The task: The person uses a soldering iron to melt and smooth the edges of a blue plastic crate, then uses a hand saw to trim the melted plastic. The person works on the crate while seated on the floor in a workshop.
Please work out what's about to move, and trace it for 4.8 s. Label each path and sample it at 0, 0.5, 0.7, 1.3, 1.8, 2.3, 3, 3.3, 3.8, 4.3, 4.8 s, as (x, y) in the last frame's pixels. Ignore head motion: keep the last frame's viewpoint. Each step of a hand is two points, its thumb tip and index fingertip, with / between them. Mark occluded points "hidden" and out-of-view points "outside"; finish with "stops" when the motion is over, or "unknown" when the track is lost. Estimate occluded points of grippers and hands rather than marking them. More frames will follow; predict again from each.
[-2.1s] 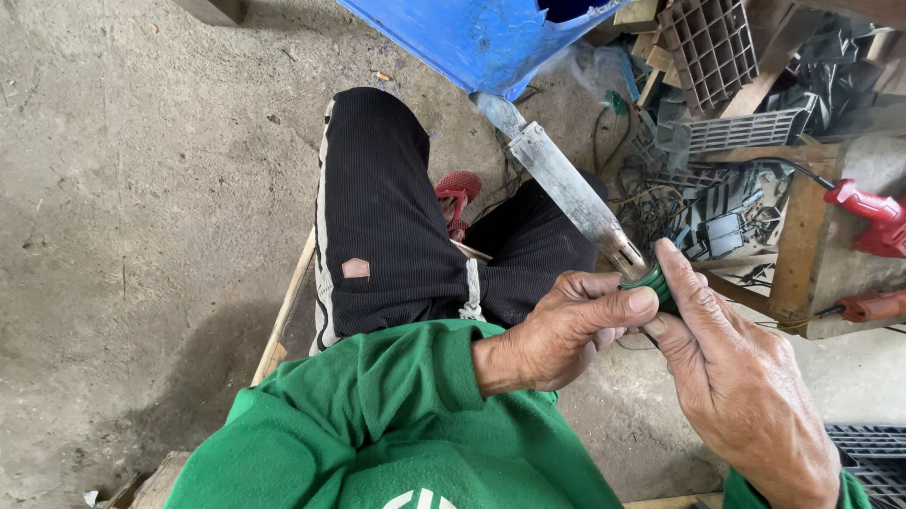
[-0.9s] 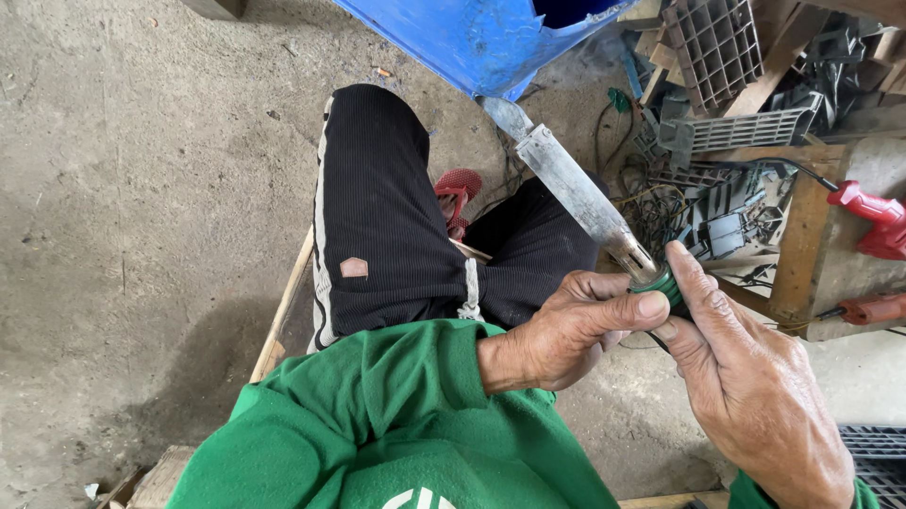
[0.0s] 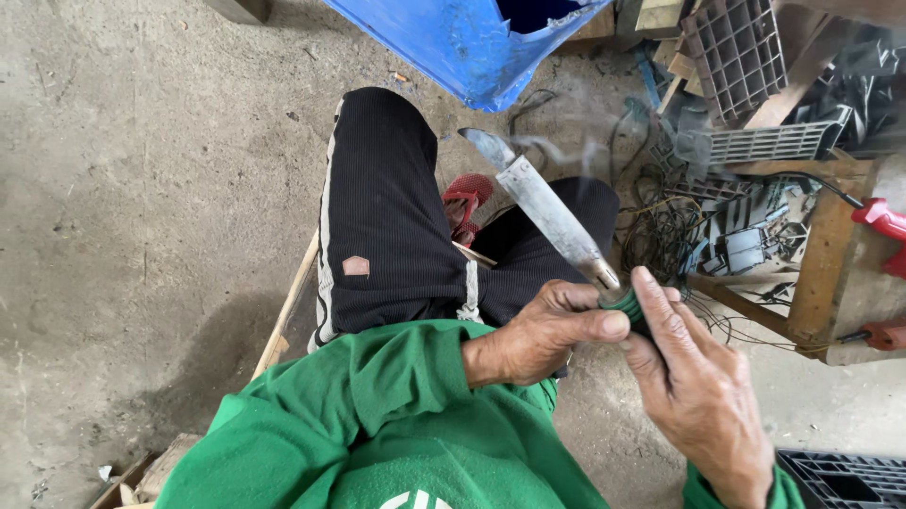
soldering iron with green and black handle: (580, 252) (561, 240) (570, 242) (599, 245) (619, 216) (639, 211) (645, 204) (645, 207) (627, 215) (598, 218) (608, 223)
left hand: (614, 324)/(644, 310) (587, 309)/(617, 300) (595, 312)/(618, 310) (633, 316)/(651, 313) (655, 288)/(672, 277) (680, 279)/(702, 264) (690, 272)/(702, 269) (681, 273)/(694, 269) (663, 287)/(677, 280) (633, 284)/(634, 281) (635, 289)/(635, 285)
right hand: (622, 335)/(642, 270) (598, 327)/(618, 257) (609, 329)/(629, 258) (641, 329)/(660, 268) (685, 308)/(685, 241) (708, 300)/(702, 223) (721, 283)/(715, 213) (706, 286)/(711, 211) (678, 295)/(692, 228) (641, 292)/(654, 229) (643, 294)/(660, 238)

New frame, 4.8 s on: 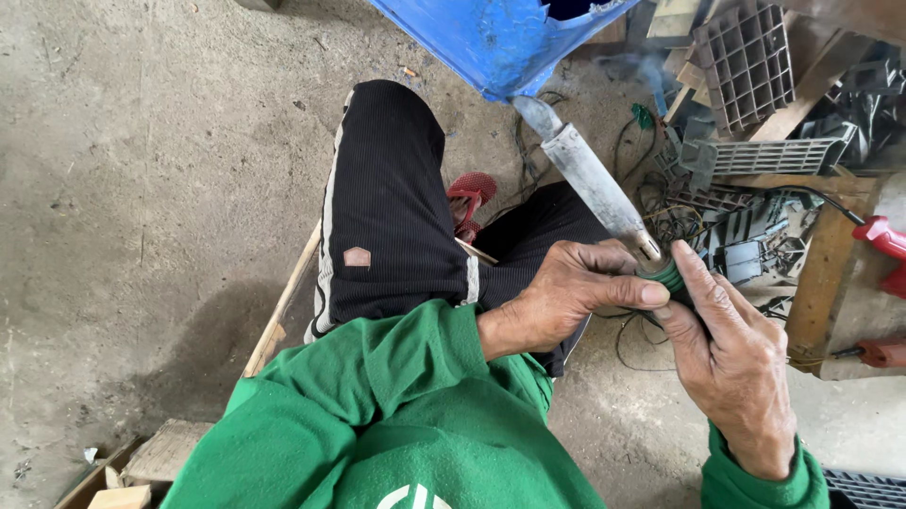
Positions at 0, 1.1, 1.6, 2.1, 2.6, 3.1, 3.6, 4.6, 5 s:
soldering iron with green and black handle: (627, 226) (639, 225) (662, 197) (648, 203) (643, 201) (636, 203) (640, 208) (593, 234) (585, 233)
left hand: (650, 293)/(649, 290) (656, 294)/(672, 277) (689, 264)/(702, 247) (665, 275)/(675, 264) (652, 273)/(664, 265) (649, 269)/(661, 261) (646, 273)/(659, 267) (611, 305)/(620, 288) (599, 307)/(599, 300)
right hand: (658, 299)/(680, 245) (662, 293)/(704, 247) (707, 258)/(725, 214) (685, 266)/(703, 226) (676, 267)/(704, 239) (668, 263)/(689, 231) (672, 272)/(693, 235) (613, 312)/(635, 263) (608, 314)/(630, 260)

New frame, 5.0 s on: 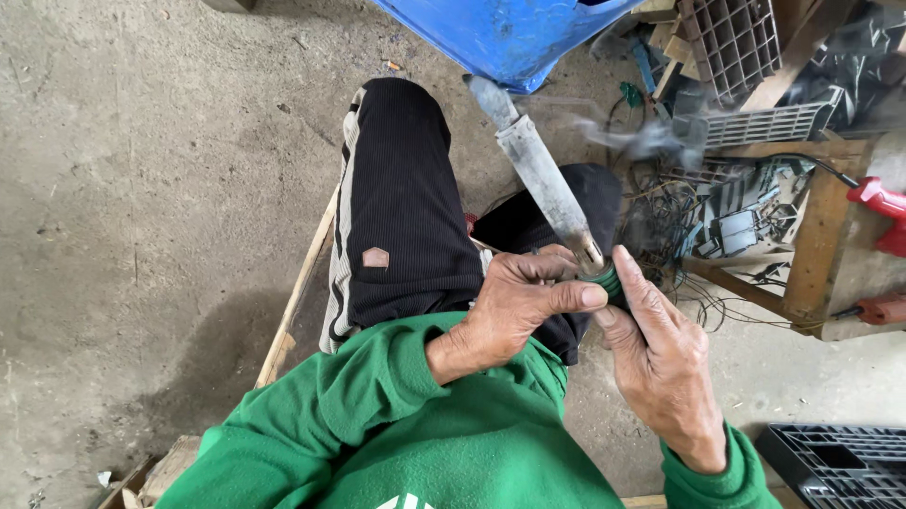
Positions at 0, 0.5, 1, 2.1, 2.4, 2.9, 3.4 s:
soldering iron with green and black handle: (572, 226) (595, 233) (598, 238) (532, 268) (526, 264) (518, 264) (527, 268)
left hand: (591, 300)/(591, 292) (616, 309)/(617, 303) (616, 312)/(622, 305) outside outside outside outside
right hand: (600, 307)/(619, 251) (626, 321)/(646, 258) (627, 324)/(646, 262) (535, 356)/(544, 297) (525, 353)/(535, 293) (519, 357)/(526, 298) (527, 385)/(551, 315)

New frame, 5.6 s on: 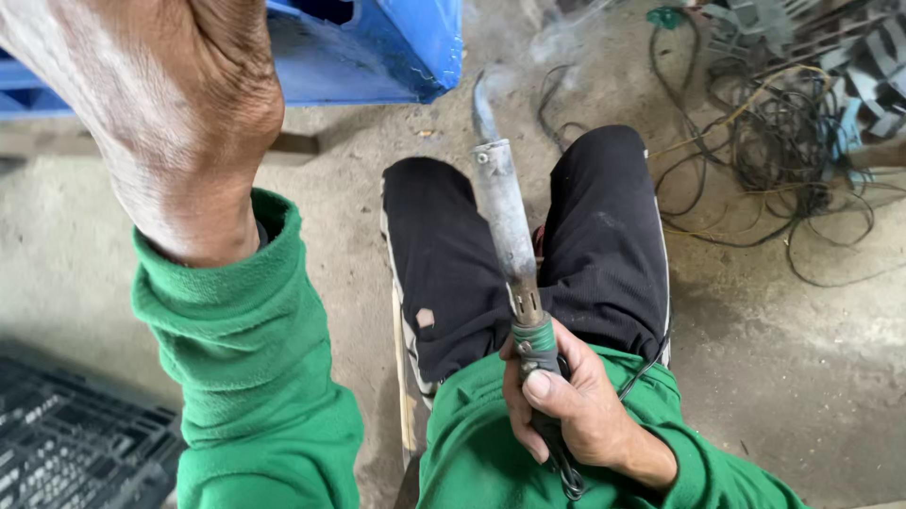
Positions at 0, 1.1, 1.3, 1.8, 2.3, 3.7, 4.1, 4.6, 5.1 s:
soldering iron with green and black handle: (520, 271) (473, 256) (461, 268) (463, 262) (465, 254) (507, 253) (508, 263) (508, 271) (514, 253)
left hand: outside outside outside outside outside (181, 31)/(191, 19) (174, 21)/(206, 27) (191, 29)/(225, 36) (200, 39)/(213, 13)
right hand: (535, 376)/(509, 354) (466, 346)/(451, 346) (458, 365)/(440, 349) (452, 362)/(439, 342) (450, 346)/(439, 339) (547, 347)/(508, 348) (561, 341)/(518, 354) (561, 348)/(516, 360) (566, 342)/(515, 346)

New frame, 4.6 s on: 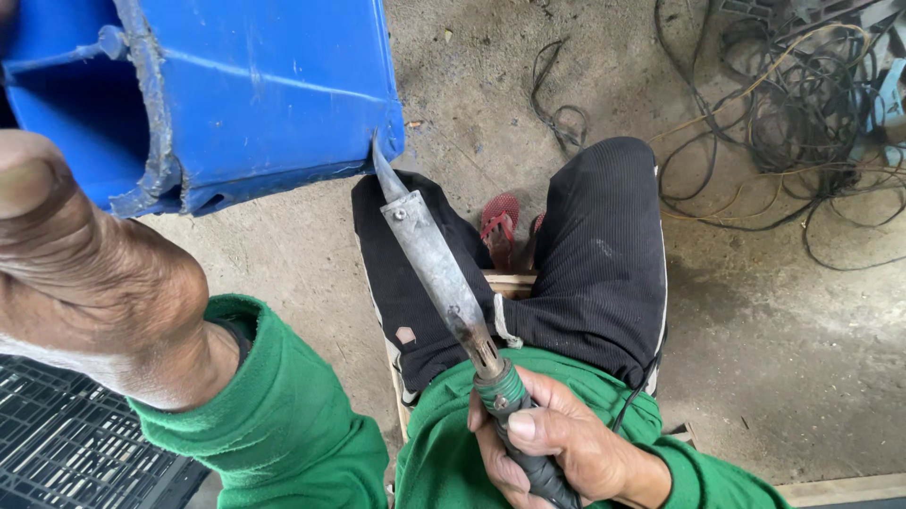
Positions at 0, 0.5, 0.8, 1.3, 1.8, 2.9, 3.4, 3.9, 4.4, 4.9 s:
soldering iron with green and black handle: (469, 325) (474, 309) (477, 305) (471, 295) (468, 312) (463, 314) (449, 321) (464, 313) (463, 304) (453, 313)
left hand: (61, 185)/(118, 158) (77, 186)/(101, 134) (108, 222)/(107, 113) (121, 226)/(97, 122) (128, 218)/(102, 123) (138, 219)/(86, 136) (106, 223)/(65, 123) (107, 221)/(58, 139) (111, 220)/(75, 152) (85, 221)/(73, 171)
right hand: (516, 414)/(476, 416) (520, 410)/(475, 402) (518, 438)/(493, 361) (492, 429)/(515, 351) (471, 443)/(488, 350) (470, 446)/(491, 354) (463, 446)/(475, 357) (475, 448)/(498, 350) (482, 445)/(499, 350) (508, 437)/(465, 371)

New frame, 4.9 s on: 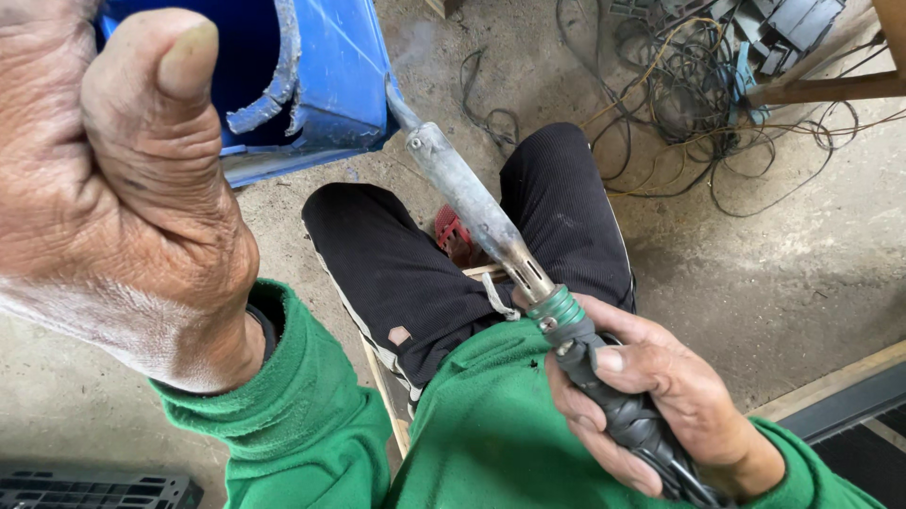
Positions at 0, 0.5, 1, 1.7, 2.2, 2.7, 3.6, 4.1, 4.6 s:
soldering iron with green and black handle: (511, 252) (532, 262) (546, 272) (514, 277) (466, 269) (502, 213) (515, 101) (517, 22) outside
left hand: (189, 71)/(151, 35) (182, 83)/(158, 70) (160, 78)/(158, 91) (225, 50)/(198, 18) (128, 80)/(41, 51) (110, 113)/outside (51, 53)/outside (39, 41)/(37, 62) (47, 36)/(53, 60)
right hand: (605, 353)/(527, 316) (645, 344)/(541, 307) (640, 358)/(547, 320) (564, 383)/(525, 315) (478, 357)/(463, 307) (536, 271)/(533, 215) (543, 127)/(524, 53) (591, 21)/outside outside

